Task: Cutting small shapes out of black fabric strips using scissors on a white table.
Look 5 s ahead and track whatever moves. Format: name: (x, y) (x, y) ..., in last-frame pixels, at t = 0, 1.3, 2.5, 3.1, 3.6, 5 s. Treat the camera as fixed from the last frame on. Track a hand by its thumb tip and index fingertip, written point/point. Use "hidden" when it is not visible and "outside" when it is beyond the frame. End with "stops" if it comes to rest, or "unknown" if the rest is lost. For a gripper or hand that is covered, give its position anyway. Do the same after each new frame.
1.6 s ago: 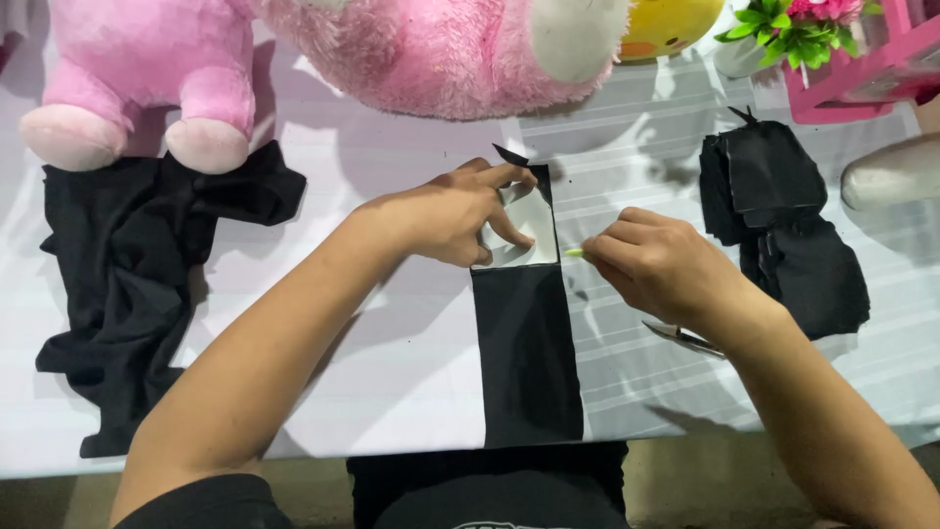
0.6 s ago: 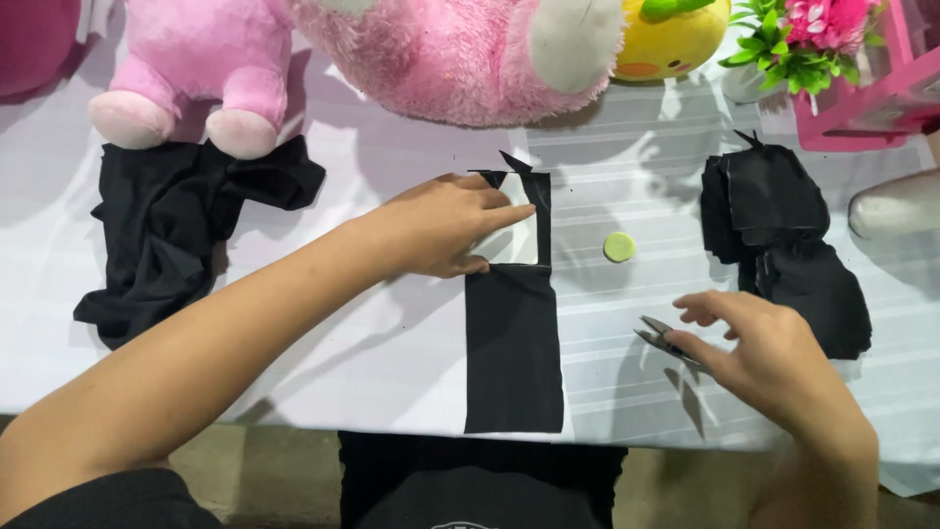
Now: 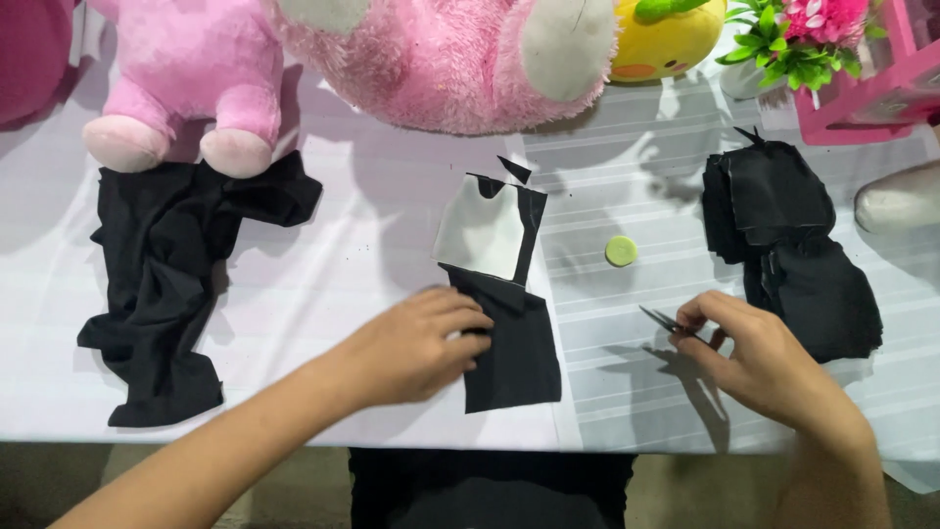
black fabric strip: (508, 316) (510, 318) (531, 318) stops
small black thread scissors: (673, 326) (590, 221) (599, 238) (603, 236) (598, 247) (616, 224)
left hand: (472, 362)/(485, 343) (511, 399)/(520, 402) (534, 200)/(555, 160) (552, 205)/(568, 205) (548, 212)/(564, 215) (546, 211)/(569, 210)
right hand: (680, 346)/(686, 338) (604, 234)/(598, 226) (564, 233)/(574, 228) (573, 231)/(578, 224) (570, 230)/(571, 225) (585, 210)/(577, 215)

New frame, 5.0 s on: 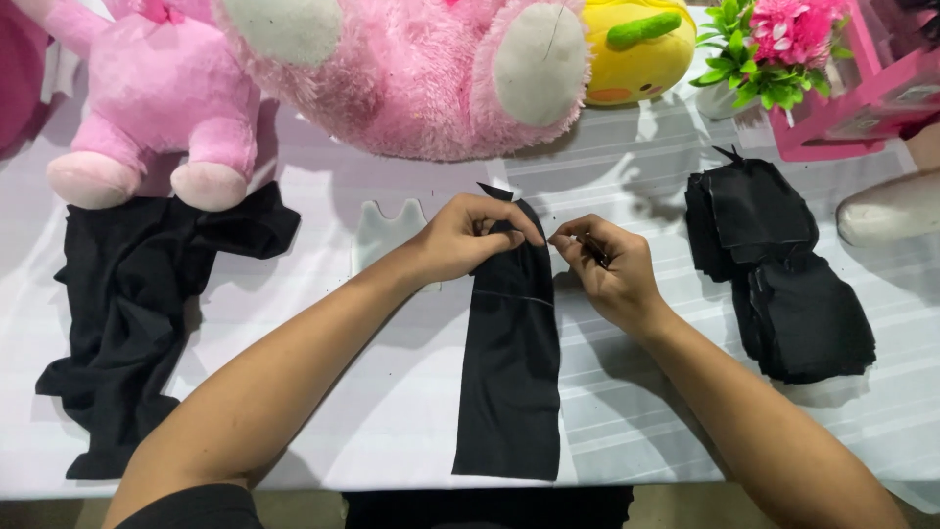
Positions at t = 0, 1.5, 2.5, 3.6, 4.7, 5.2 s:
small black thread scissors: (590, 250) (572, 255) (572, 262) (573, 268) (576, 262) (580, 261)
left hand: (519, 238)/(542, 236) (521, 227)/(533, 209) (530, 239)/(540, 215) (528, 249)/(537, 222) (532, 247)/(545, 195) (521, 243)/(532, 218)

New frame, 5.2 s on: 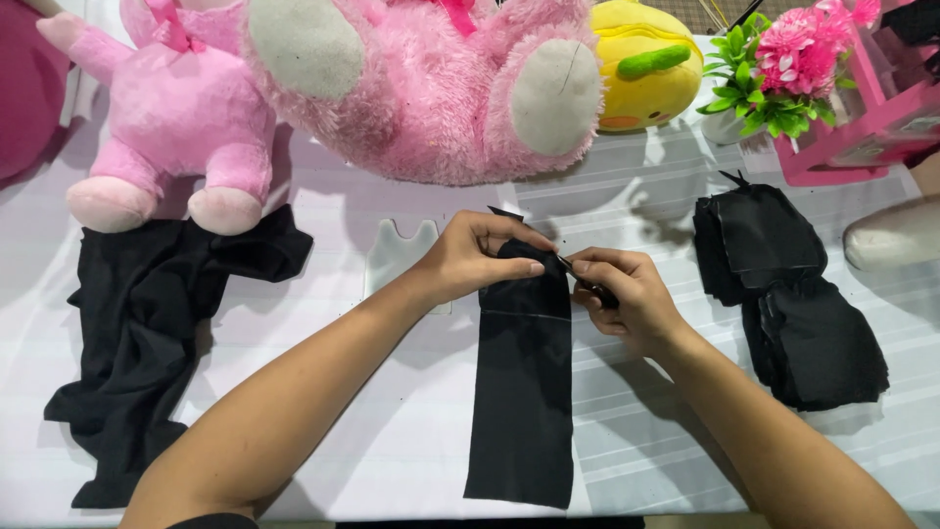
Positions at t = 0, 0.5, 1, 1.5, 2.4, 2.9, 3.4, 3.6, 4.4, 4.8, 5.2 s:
small black thread scissors: (590, 285) (584, 289) (578, 286) (577, 284) (565, 286) (562, 285) (556, 278) (556, 276) (595, 259) (594, 259) (585, 265)
left hand: (532, 267)/(543, 242) (533, 272)/(547, 242) (531, 273)/(547, 244) (533, 272)/(548, 242) (540, 282)/(556, 248) (537, 282)/(555, 246) (536, 285)/(554, 249) (536, 284)/(554, 248) (542, 284)/(562, 219) (540, 297)/(561, 219) (537, 295)/(558, 221)
right hand: (575, 264)/(561, 275) (567, 272)/(551, 277) (565, 271)/(550, 276) (565, 271)/(552, 277) (551, 265)/(552, 286) (551, 266)/(552, 287) (553, 265)/(553, 287) (551, 267)/(553, 290) (558, 263)/(564, 266) (555, 266)/(566, 274) (553, 276)/(556, 279)

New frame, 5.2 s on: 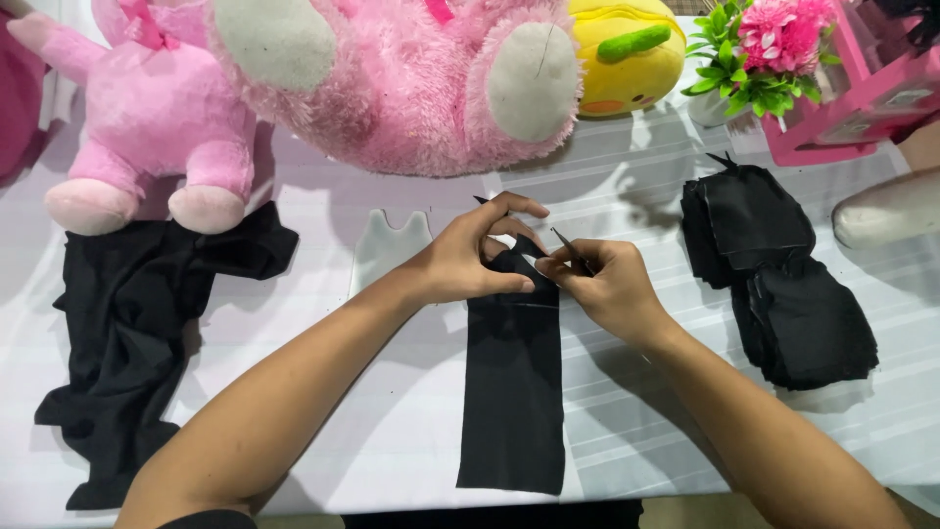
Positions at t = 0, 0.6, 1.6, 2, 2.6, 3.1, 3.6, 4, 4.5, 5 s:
small black thread scissors: (573, 253) (603, 237) (562, 265) (556, 260) (555, 257) (556, 260) (560, 261) (578, 247) (626, 221) (617, 242)
small black fabric scrap: hidden hidden hidden hidden hidden hidden hidden (550, 237) (592, 216) (564, 258)
left hand: (524, 284)/(543, 209) (525, 248)/(543, 233) (520, 250)/(534, 218) (524, 262)/(537, 223) (525, 263)/(537, 220) (521, 264)/(535, 221) (522, 260)/(534, 217) (521, 267)/(536, 228) (528, 265)/(542, 224) (525, 266)/(540, 231)
right hand: (541, 265)/(545, 268) (569, 238)/(569, 251) (560, 247)/(553, 282) (551, 244)/(548, 269) (551, 241)/(549, 270) (547, 244)/(544, 269) (560, 246)/(551, 275) (550, 248)/(547, 244) (605, 215)/(597, 227) (642, 266)/(643, 270)

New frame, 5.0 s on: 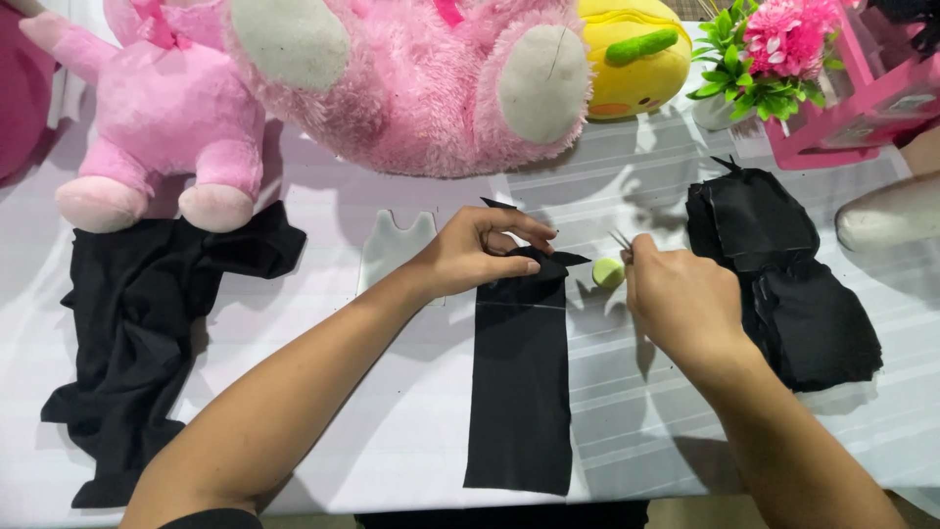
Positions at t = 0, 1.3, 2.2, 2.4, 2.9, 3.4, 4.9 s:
black fabric strip: (521, 367) (522, 369) (522, 365) (523, 363) (523, 362) (514, 355) (501, 349)
small black thread scissors: (624, 245) (609, 289) (592, 271) (599, 263) (604, 275) (592, 262) (612, 267)
left hand: (533, 268)/(549, 234) (539, 267)/(553, 241) (538, 272)/(565, 183) (545, 264)/(559, 180) (546, 259)/(555, 235) (539, 255)/(545, 236) (539, 263)/(553, 234)
right hand: (649, 269)/(650, 273) (616, 306)/(610, 324) (563, 253)/(557, 214) (560, 248)/(577, 206) (571, 249)/(569, 249) (560, 254)/(547, 246) (566, 258)/(567, 277)

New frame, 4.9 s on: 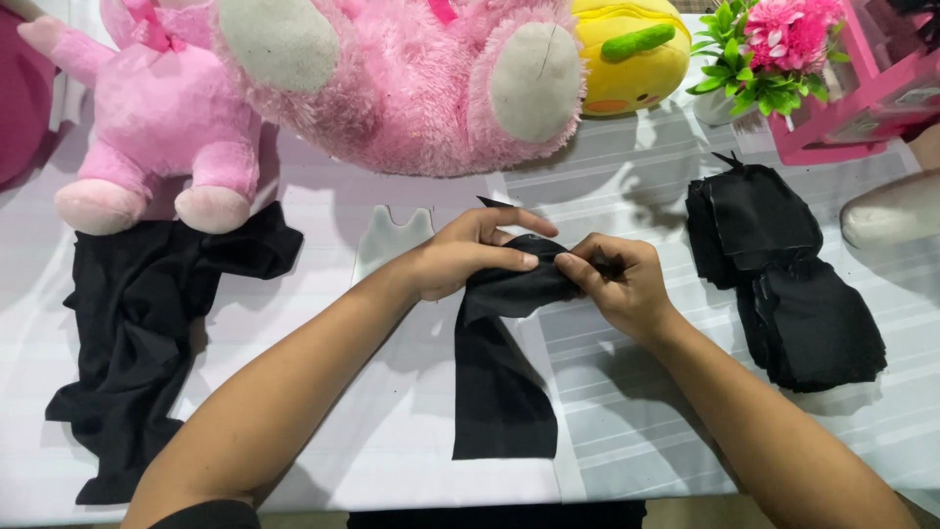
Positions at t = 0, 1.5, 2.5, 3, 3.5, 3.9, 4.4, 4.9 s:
black fabric strip: (496, 350) (485, 346) stops
small black thread scissors: (608, 266) (608, 251) (610, 245) (576, 243) (576, 247) (570, 250) (572, 246) (583, 265)
left hand: (534, 263)/(549, 234) (531, 261)/(558, 256) (533, 256)/(545, 248) (535, 246)/(546, 233) (522, 243)/(543, 230) (515, 243)/(545, 239) (526, 246)/(541, 230) (536, 252)/(542, 237)
right hand: (562, 258)/(564, 276) (569, 241)/(564, 262) (574, 238)/(563, 255) (580, 222)/(552, 229) (585, 225)/(559, 236) (573, 235)/(554, 237) (580, 237)/(561, 240) (576, 244)/(561, 252)

